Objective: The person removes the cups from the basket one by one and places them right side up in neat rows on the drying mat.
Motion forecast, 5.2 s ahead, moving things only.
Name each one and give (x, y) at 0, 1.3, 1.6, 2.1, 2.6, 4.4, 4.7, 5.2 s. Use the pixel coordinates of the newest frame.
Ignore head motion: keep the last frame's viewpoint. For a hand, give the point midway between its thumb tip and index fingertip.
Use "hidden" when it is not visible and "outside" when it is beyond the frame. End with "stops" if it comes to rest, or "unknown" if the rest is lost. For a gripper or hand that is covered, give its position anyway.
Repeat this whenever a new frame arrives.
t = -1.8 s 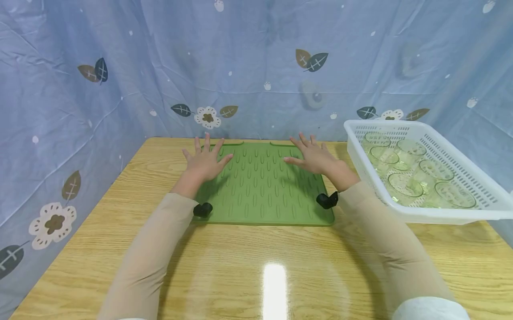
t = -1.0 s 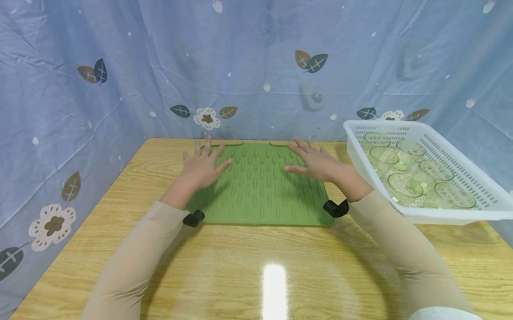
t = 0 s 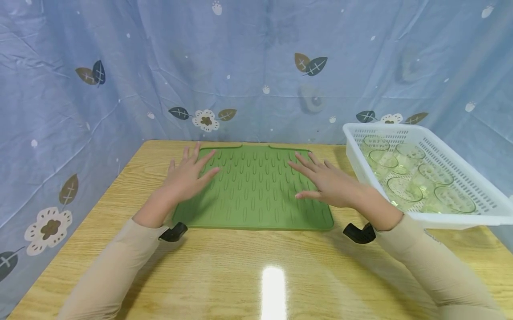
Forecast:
clear green glass cup: (402, 194) (402, 194) (402, 194) (402, 194) (402, 194) (402, 189) (404, 186) (409, 182)
right hand: (293, 179) (382, 174) (392, 174) (393, 179) (397, 185) (402, 188) (405, 185) (410, 176)

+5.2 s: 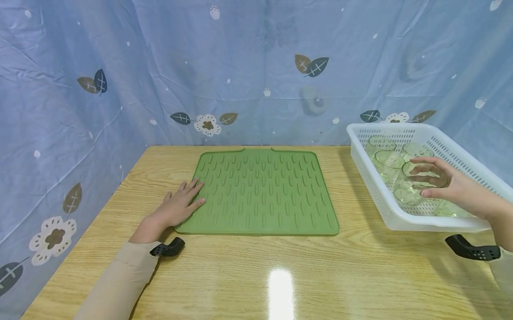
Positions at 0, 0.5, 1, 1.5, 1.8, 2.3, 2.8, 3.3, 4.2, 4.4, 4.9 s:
clear green glass cup: (417, 184) (421, 176) (417, 173) (408, 165) (398, 162) (367, 159) (337, 159) (309, 162) (273, 159) (265, 159) (250, 161)
right hand: (418, 177) (418, 168) (412, 167) (406, 156) (395, 153) (365, 148) (334, 148) (306, 154) (268, 151) (261, 150) (245, 153)

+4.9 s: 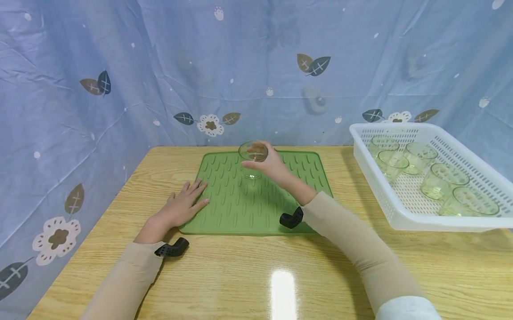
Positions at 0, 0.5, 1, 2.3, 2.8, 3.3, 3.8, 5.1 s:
clear green glass cup: (253, 161) (239, 165) (232, 165) (227, 173) (227, 173) (226, 170) (227, 164) (226, 164)
right hand: (248, 152) (235, 156) (227, 156) (222, 163) (222, 164) (221, 162) (225, 154) (229, 158)

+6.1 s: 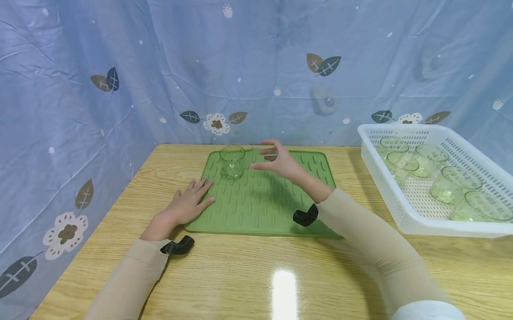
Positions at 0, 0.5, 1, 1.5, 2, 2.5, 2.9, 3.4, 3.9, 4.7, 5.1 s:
right hand: (257, 153) (274, 149) (306, 134) (350, 113) (403, 105) (408, 122) (405, 139) (407, 150) (405, 158) (401, 166) (401, 166)

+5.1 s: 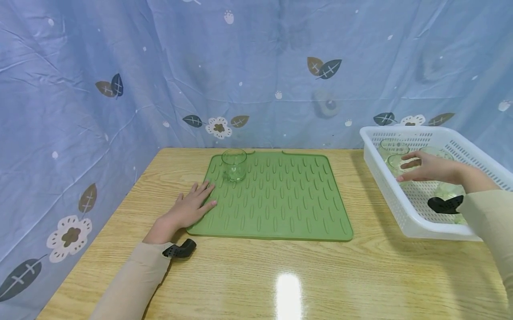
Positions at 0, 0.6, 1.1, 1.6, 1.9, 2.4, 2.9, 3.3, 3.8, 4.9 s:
clear green glass cup: (401, 170) (405, 164) (413, 159) (416, 153) (421, 151) (418, 143) (398, 144) (380, 139) (359, 137) (315, 147)
right hand: (404, 168) (409, 162) (419, 153) (422, 145) (423, 141) (419, 132) (398, 136) (379, 131) (359, 127) (311, 140)

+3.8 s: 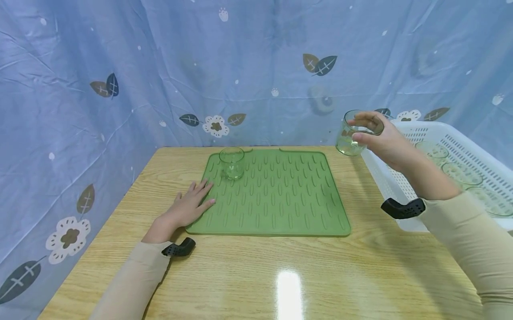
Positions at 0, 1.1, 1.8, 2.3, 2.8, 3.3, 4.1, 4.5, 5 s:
clear green glass cup: (355, 133) (311, 145) (281, 164) (266, 176) (253, 187) (244, 191) (232, 194) (229, 196) (227, 196)
right hand: (355, 124) (308, 137) (277, 158) (260, 172) (248, 181) (239, 187) (226, 188) (223, 190) (222, 191)

